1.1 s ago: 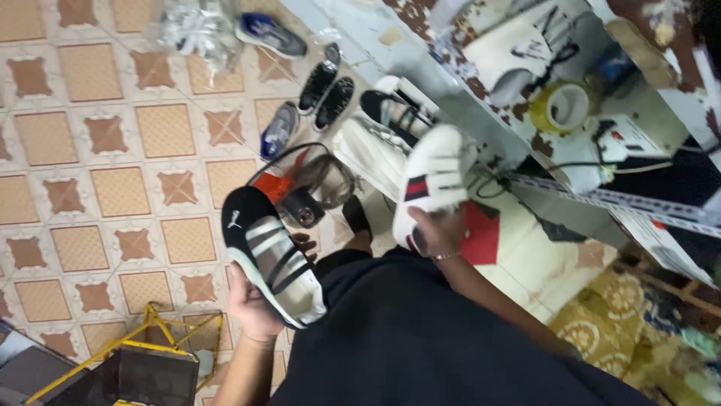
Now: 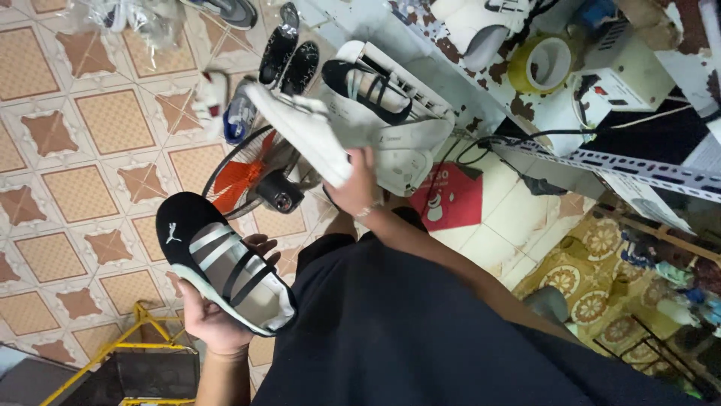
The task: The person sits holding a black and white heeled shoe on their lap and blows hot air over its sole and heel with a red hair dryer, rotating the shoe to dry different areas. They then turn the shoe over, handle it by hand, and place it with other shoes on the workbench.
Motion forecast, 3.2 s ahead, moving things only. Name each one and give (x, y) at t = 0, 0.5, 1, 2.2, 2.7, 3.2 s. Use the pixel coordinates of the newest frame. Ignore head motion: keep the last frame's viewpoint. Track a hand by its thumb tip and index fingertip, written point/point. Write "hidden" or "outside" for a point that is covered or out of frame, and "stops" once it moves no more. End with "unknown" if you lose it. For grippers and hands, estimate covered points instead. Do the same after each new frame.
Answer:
black and white strappy shoe: (225, 265) (221, 278) (258, 258) (378, 290) (596, 359) outside
white sneaker with red and dark stripe: (302, 131) (175, 57) (175, 57) (175, 57) hidden hidden
left hand: (170, 279)/(229, 231) (172, 308)/(221, 258) (213, 270)/(258, 239) (385, 333)/(370, 263) (572, 400)/(585, 324) outside
right hand: (324, 178)/(346, 150) (271, 152)/(275, 116) (406, 216)/(408, 203) (454, 282)/(451, 274) (498, 320)/(500, 311) outside

